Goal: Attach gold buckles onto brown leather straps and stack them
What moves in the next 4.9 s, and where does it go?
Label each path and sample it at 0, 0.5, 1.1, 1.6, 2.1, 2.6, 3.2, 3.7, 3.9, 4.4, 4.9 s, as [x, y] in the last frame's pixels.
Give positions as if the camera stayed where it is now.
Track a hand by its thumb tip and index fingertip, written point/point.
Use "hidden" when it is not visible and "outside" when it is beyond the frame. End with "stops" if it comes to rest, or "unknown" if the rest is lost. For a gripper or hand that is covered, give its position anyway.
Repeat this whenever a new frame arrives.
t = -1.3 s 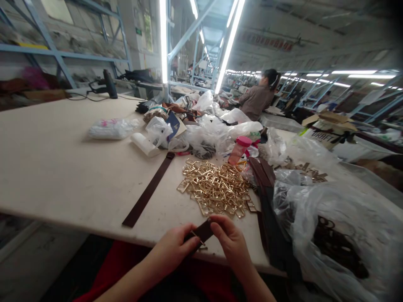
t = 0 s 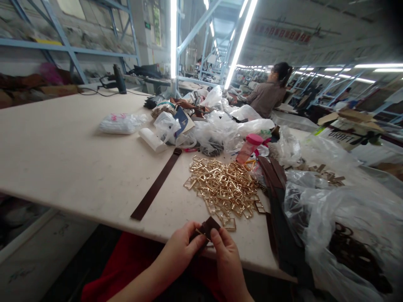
brown leather strap: [207, 230] [206, 241] [197, 255] [197, 255] [199, 258] [203, 262] [201, 264] [206, 264] [204, 265] [201, 265] [193, 258]
gold buckle: [203, 235] [204, 238] [204, 242] [210, 246] [212, 248] [214, 250] [206, 256] [216, 255] [213, 255] [210, 253] [207, 251]
left hand: [207, 236]/[207, 236] [205, 239]/[205, 223] [201, 248]/[200, 230] [207, 254]/[201, 240] [212, 258]/[203, 251] [205, 274]/[216, 257] [205, 272]/[201, 276] [200, 271]/[196, 277] [199, 270]/[197, 278] [195, 272]/[190, 276] [192, 264]/[184, 271]
right hand: [213, 230]/[206, 226] [226, 235]/[209, 243] [207, 258]/[197, 236] [209, 254]/[208, 237] [208, 272]/[209, 267] [212, 254]/[214, 253] [207, 260]/[208, 264] [216, 255]/[209, 243] [217, 268]/[210, 247] [209, 268]/[206, 247] [207, 256]/[205, 247]

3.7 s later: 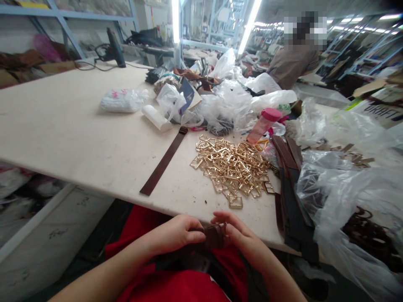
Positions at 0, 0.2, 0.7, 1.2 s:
brown leather strap: [210, 236] [209, 236] [206, 237] [197, 230]
gold buckle: [220, 228] [218, 228] [215, 227] [212, 225]
left hand: [204, 241]/[201, 246] [203, 240]/[201, 247] [199, 242]/[195, 245] [196, 235]/[189, 241]
right hand: [221, 229]/[214, 217] [221, 240]/[215, 221] [214, 240]/[211, 221] [212, 229]/[210, 221]

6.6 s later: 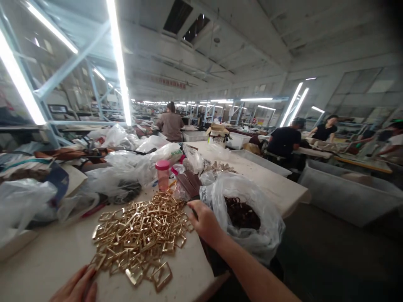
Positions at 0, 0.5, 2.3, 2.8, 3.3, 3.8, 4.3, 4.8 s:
brown leather strap: hidden [190, 188] hidden hidden hidden outside outside outside
small brown leather loop: hidden hidden hidden [234, 209] [150, 259] outside outside outside
right hand: [192, 214]/[188, 205] [187, 197]/[191, 195] [228, 212]/[231, 214] [233, 214]/[233, 215] [155, 258]/[156, 238] outside/[122, 294] outside outside/[131, 301]

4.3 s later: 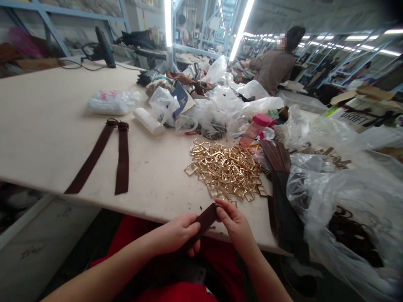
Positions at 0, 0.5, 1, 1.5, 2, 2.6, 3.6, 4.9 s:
brown leather strap: [194, 232] [189, 237] [205, 222] [207, 220] [200, 214] [198, 208] [196, 209] [205, 218]
gold buckle: [232, 205] [232, 205] [232, 205] [231, 207] [212, 232] [209, 223] [223, 206] [204, 214]
left hand: [202, 226]/[206, 232] [200, 240]/[202, 239] [209, 220]/[207, 226] [213, 218]/[212, 223] [211, 214]/[208, 213] [208, 216]/[206, 209] [201, 212]/[199, 212] [207, 226]/[206, 227]
right hand: [218, 209]/[213, 202] [221, 205]/[219, 201] [212, 219]/[207, 219] [234, 205]/[239, 206] [214, 218]/[211, 224] [214, 213]/[205, 211] [229, 205]/[221, 195] [209, 225]/[205, 208]

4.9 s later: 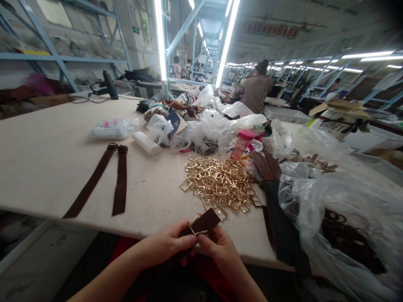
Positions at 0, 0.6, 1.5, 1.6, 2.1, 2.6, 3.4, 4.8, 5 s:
brown leather strap: [196, 230] [199, 228] [198, 233] [197, 233] [197, 238] [197, 239] [198, 233] hidden [220, 234]
gold buckle: [197, 227] [194, 236] [192, 238] [191, 238] [192, 238] [194, 234] [191, 231] hidden hidden
small brown leather loop: hidden hidden hidden hidden hidden hidden hidden [354, 217] [289, 226]
left hand: [197, 238]/[198, 239] [200, 233]/[200, 242] [196, 237]/[195, 251] [196, 237]/[196, 251] [198, 239]/[198, 252] [201, 236]/[199, 251] [201, 238]/[198, 246] unknown
right hand: [199, 236]/[197, 221] [199, 236]/[195, 230] [198, 237]/[197, 230] [199, 236]/[199, 233] [203, 243]/[201, 242] [205, 245]/[202, 241] [201, 239]/[198, 235] [356, 218]/[346, 216] [286, 218]/[280, 215]

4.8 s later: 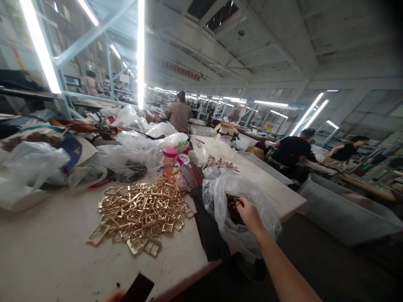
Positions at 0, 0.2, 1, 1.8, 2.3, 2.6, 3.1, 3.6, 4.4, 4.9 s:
brown leather strap: hidden [132, 297] outside outside outside outside outside outside outside outside
small brown leather loop: [237, 202] [197, 237] [130, 285] hidden hidden hidden hidden hidden hidden hidden
right hand: [238, 202]/[235, 203] [192, 231]/[193, 229] [128, 296]/[125, 270] [129, 284]/outside outside outside outside outside/[125, 299] outside outside

